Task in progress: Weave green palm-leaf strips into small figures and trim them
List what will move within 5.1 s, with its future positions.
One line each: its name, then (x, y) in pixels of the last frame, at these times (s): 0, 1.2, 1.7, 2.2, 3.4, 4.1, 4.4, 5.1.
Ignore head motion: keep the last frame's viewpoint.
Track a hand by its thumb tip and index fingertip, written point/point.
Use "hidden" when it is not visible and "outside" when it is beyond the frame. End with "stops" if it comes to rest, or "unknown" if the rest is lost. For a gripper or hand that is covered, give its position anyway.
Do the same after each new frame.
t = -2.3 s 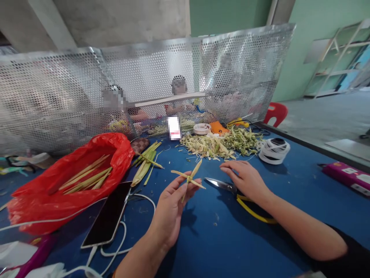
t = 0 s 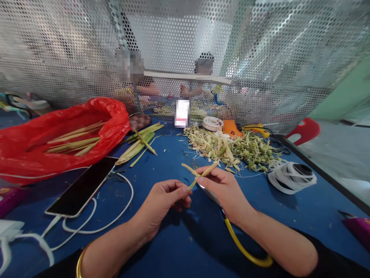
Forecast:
woven cross-shaped leaf figure: (198, 178) (194, 183) (193, 185) (194, 181) (191, 188) (192, 186) (193, 185) (197, 181)
left hand: (192, 185)/(189, 196) (191, 193)/(189, 195) (192, 191)/(190, 198) (189, 189)/(188, 200) (191, 196)/(192, 199) (193, 194)/(185, 202) (193, 203)/(188, 198) (188, 192)/(187, 193)
right hand: (196, 178)/(195, 175) (193, 187)/(191, 180) (193, 188)/(191, 181) (194, 183)/(192, 177) (191, 191)/(190, 185) (191, 189)/(188, 184) (193, 186)/(191, 184) (195, 181)/(196, 182)

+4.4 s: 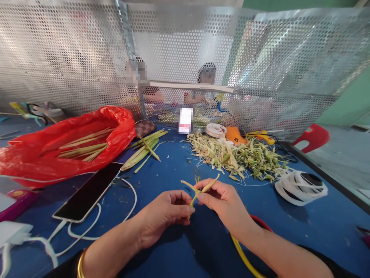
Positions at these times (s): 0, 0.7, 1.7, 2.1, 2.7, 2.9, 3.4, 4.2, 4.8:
left hand: (197, 211)/(192, 206) (192, 200)/(191, 201) (194, 196)/(193, 204) (195, 199)/(194, 203) (191, 196)/(189, 201) (188, 198)/(190, 202) (193, 189)/(194, 207) (193, 199)/(191, 205) (190, 198)/(190, 205)
right hand: (197, 194)/(195, 191) (199, 188)/(200, 190) (196, 192)/(197, 193) (195, 193)/(196, 195) (197, 192)/(199, 199) (196, 194)/(198, 200) (198, 193)/(195, 192) (196, 195)/(195, 200) (194, 194)/(194, 199)

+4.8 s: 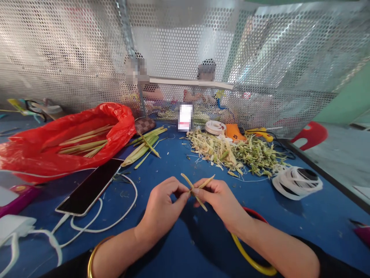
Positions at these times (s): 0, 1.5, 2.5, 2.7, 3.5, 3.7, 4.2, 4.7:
woven cross-shaped leaf figure: (193, 190) (184, 187) (184, 183) (181, 178) (192, 181) (190, 183) (193, 187) (193, 190)
left hand: (189, 193)/(189, 200) (187, 177)/(188, 193) (186, 182)/(185, 181) (183, 178)/(182, 175) (181, 176)/(182, 180) (181, 177)/(183, 177) (188, 183)/(189, 182) (190, 186)/(186, 197)
right hand: (193, 188)/(192, 194) (193, 187)/(196, 202) (196, 181)/(196, 175) (197, 180)/(194, 174) (203, 180)/(203, 188) (201, 183)/(202, 190) (194, 186)/(193, 187) (195, 190)/(195, 193)

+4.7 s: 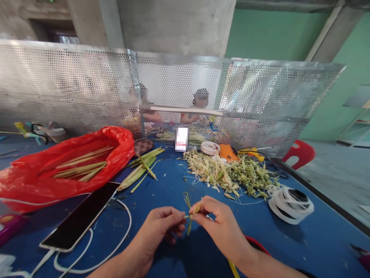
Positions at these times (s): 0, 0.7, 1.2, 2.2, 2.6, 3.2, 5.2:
woven cross-shaped leaf figure: (191, 215) (192, 217) (195, 211) (190, 220) (191, 223) (187, 216) (189, 206)
thin green leaf strip: (142, 180) (142, 180) (142, 180) (142, 180) (142, 180) (142, 180) (135, 200)
left hand: (187, 211)/(184, 224) (189, 214)/(177, 224) (188, 214)/(178, 219) (191, 214)/(188, 221) (196, 222)/(195, 221) (191, 213)/(189, 217) (115, 219)/(109, 230)
right hand: (193, 215)/(192, 219) (194, 217)/(193, 223) (197, 210)/(199, 216) (191, 211)/(194, 221) (191, 211)/(193, 222) (194, 203)/(194, 212) (232, 250)/(223, 247)

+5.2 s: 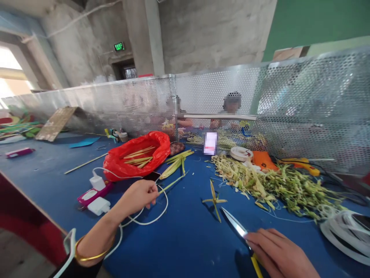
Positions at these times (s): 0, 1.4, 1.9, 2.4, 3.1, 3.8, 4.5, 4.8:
pair of narrow yellow-green leaf strips: hidden hidden (127, 122) (191, 170) (191, 170) (197, 166) (192, 166) (192, 166)
wide pale leaf: (172, 168) (172, 168) (172, 168) hidden hidden hidden hidden (177, 160)
left hand: (159, 193)/(156, 199) (146, 150)/(143, 148) (142, 128)/(137, 127) unknown

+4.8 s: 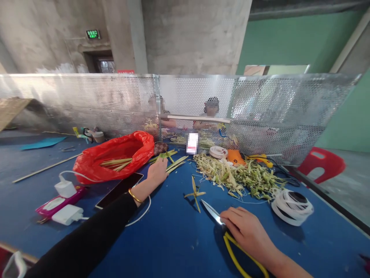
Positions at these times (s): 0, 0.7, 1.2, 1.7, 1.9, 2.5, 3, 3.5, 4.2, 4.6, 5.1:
wide pale leaf: (161, 160) (198, 173) (205, 190) (204, 195) (203, 195) (202, 194) (199, 204) (201, 204) (226, 181) (211, 195) (202, 205)
short pale leaf piece: hidden hidden hidden hidden hidden hidden hidden hidden (181, 185) (162, 182) (162, 182)
left hand: (169, 172)/(168, 166) (197, 181)/(200, 184) (205, 197)/(200, 204) (203, 196)/(198, 202) (202, 196)/(198, 202) (200, 193)/(196, 199) (201, 193)/(203, 197) (196, 188)/(196, 197) (183, 177)/(182, 182) (192, 183)/(190, 183) (207, 207)/(198, 209)
right hand: (225, 217)/(222, 223) (206, 183)/(204, 182) (201, 197)/(203, 199) (204, 197)/(204, 197) (204, 196)/(204, 196) (204, 193)/(205, 195) (200, 198)/(201, 200) (205, 193)/(205, 199) (223, 179)/(223, 182) (208, 190)/(211, 195) (205, 194)/(210, 196)

